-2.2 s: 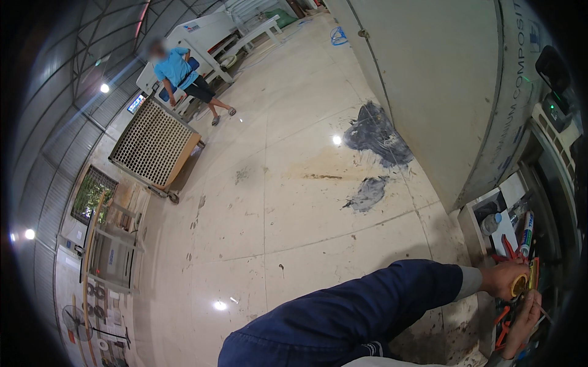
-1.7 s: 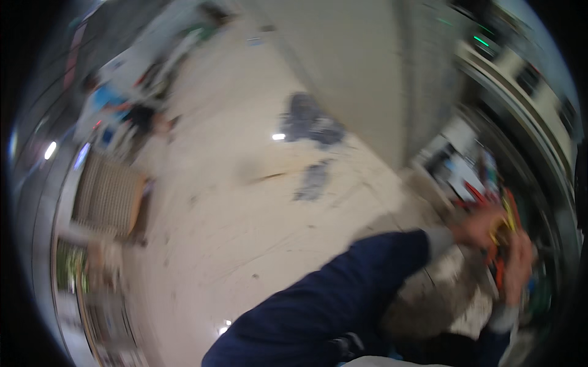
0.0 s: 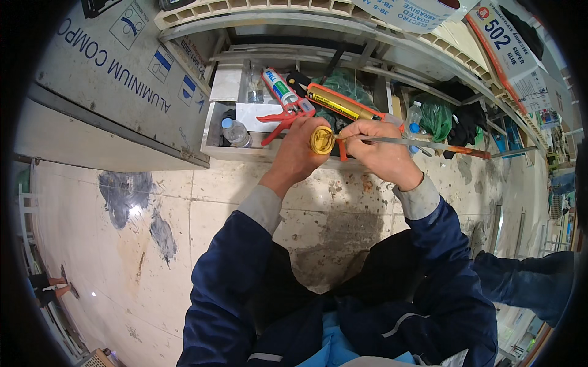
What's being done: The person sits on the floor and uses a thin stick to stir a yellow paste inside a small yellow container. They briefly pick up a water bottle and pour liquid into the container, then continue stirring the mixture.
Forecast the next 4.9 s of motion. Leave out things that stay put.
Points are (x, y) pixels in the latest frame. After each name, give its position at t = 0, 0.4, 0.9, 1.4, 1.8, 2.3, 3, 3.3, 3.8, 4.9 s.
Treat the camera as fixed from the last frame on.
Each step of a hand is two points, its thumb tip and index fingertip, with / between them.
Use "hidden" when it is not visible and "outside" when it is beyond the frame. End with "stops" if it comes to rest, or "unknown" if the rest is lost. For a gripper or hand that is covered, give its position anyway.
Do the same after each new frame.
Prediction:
small yellow paste jar: (322, 140) (322, 137) (322, 135) (324, 134) (324, 134) (325, 135) (327, 134) (327, 135) (312, 167) (304, 189)
thin metal stirring stick with red-brown end: (413, 143) (407, 143) (409, 144) (411, 140) (406, 135) (407, 133) (411, 131) (408, 131) (385, 131) (337, 179)
left hand: (327, 148)/(326, 126) (326, 147)/(326, 123) (329, 146)/(326, 120) (332, 144)/(328, 119) (332, 145)/(329, 119) (332, 145)/(330, 119) (333, 144)/(331, 119) (334, 145)/(332, 121) (317, 182)/(314, 154) (309, 198)/(304, 179)
right hand: (349, 140)/(342, 137) (343, 139)/(337, 136) (344, 136)/(337, 134) (346, 135)/(341, 134) (346, 138)/(342, 139) (346, 138)/(341, 138) (349, 136)/(344, 135) (348, 134)/(342, 134) (333, 160)/(329, 164) (315, 185)/(315, 186)

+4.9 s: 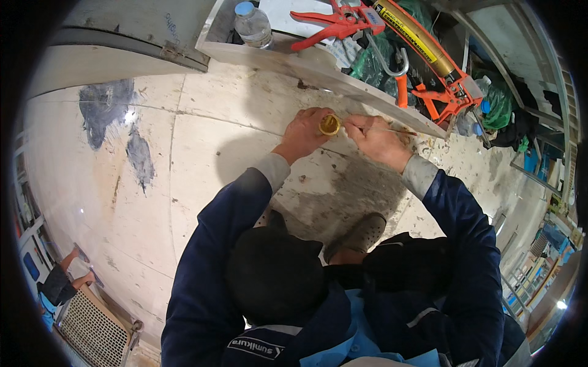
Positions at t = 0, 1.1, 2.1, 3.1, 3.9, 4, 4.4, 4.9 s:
thin metal stirring stick with red-brown end: (379, 128) (367, 118) (353, 101) (352, 107) (358, 111) (359, 111) (357, 114) (362, 125)
clear water bottle with blue cap: (253, 26) (166, 64) (299, 127) (294, 131) (285, 134) (289, 134) (209, 13) (254, 29)
left hand: (331, 137)/(330, 112) (167, 63)/(168, 37) (301, 143)/(268, 116) (299, 138)/(265, 120) (293, 142)/(266, 122) (291, 142)/(274, 124) (223, 10)/outside (263, 57)/(229, 42)

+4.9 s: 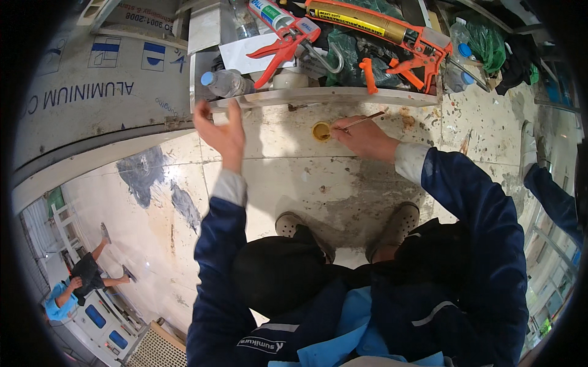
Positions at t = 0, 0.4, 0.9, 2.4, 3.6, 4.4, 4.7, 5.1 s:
small yellow paste jar: (322, 131) (323, 135) (309, 105) (404, 45) (384, 41) (388, 50) (382, 47) (381, 45)
thin metal stirring stick with red-brown end: (355, 123) (363, 122) (425, 51) (511, 40) (502, 60) (496, 39) (488, 42) (491, 49)
left hand: (243, 101)/(213, 99) (330, 145)/(320, 122) (319, 114)/(309, 81) (404, 65)/(407, 20) (385, 60)/(386, 18) (384, 69)/(388, 27) (381, 63)/(383, 24) (379, 63)/(378, 24)
right hand: (334, 131)/(333, 132) (335, 132)/(335, 133) (342, 88)/(335, 92) (437, 37)/(435, 51) (416, 43)/(407, 46) (424, 43)/(421, 49) (421, 46)/(419, 53) (431, 47)/(421, 47)

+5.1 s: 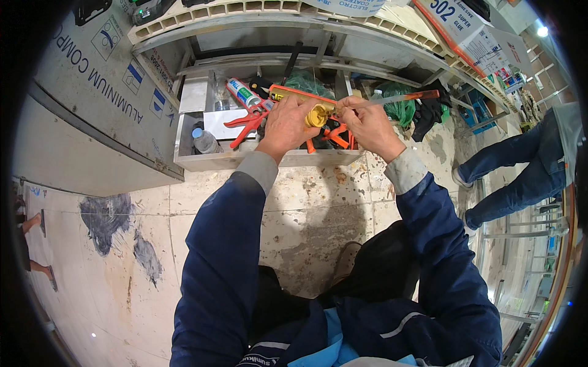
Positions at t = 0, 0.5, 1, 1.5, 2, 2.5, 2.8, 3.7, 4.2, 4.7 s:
thin metal stirring stick with red-brown end: (383, 101) (382, 110) (377, 120) (377, 116) (379, 112) (371, 113) (371, 117) (371, 111) (377, 109) (371, 113)
right hand: (345, 110)/(340, 112) (339, 112)/(334, 110) (333, 121)/(328, 118) (334, 121)/(329, 118) stops

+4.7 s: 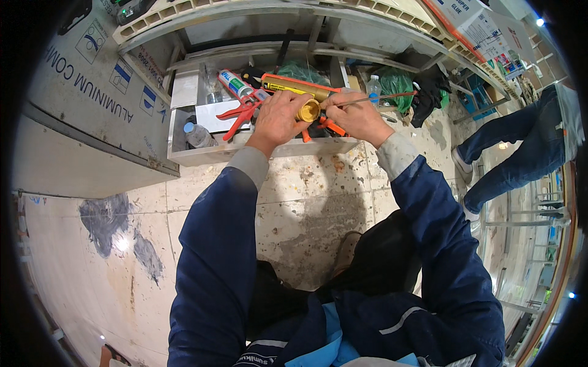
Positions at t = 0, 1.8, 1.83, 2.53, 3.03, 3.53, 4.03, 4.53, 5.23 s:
small yellow paste jar: (309, 110) (309, 114) (309, 114) (306, 113) (309, 110) (306, 110) (294, 140) (304, 160) (303, 166)
thin metal stirring stick with red-brown end: (367, 99) (366, 97) (367, 97) (371, 93) (372, 89) (376, 101) (377, 148) (388, 148) (399, 139)
left hand: (307, 122)/(309, 97) (307, 125)/(309, 99) (307, 126)/(309, 100) (306, 123)/(307, 99) (308, 121)/(309, 96) (306, 122)/(307, 97) (296, 154)/(295, 124) (309, 169)/(304, 142) (309, 177)/(304, 152)
right hand: (327, 107)/(326, 110) (327, 104)/(322, 108) (328, 105)/(324, 108) (322, 108)/(315, 112) (330, 103)/(328, 106) (328, 106)/(324, 105) (317, 146)/(311, 142) (332, 154)/(320, 154) (345, 156)/(336, 156)

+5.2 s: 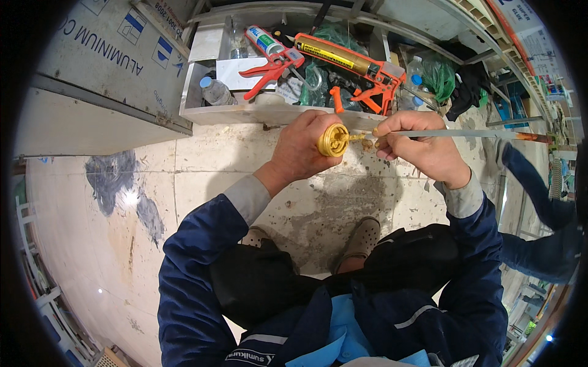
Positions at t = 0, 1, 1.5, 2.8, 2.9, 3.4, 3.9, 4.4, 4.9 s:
thin metal stirring stick with red-brown end: (450, 133) (440, 121) (444, 128) (441, 161) (435, 168) (441, 154) (436, 152) (433, 161) (429, 146)
right hand: (387, 138)/(376, 137) (371, 130)/(364, 139) (373, 130)/(369, 135) (371, 147)/(362, 141) (372, 149)/(364, 143) (369, 159)/(359, 154) (361, 148)/(357, 144) (355, 152)/(349, 146) (356, 145)/(351, 142)

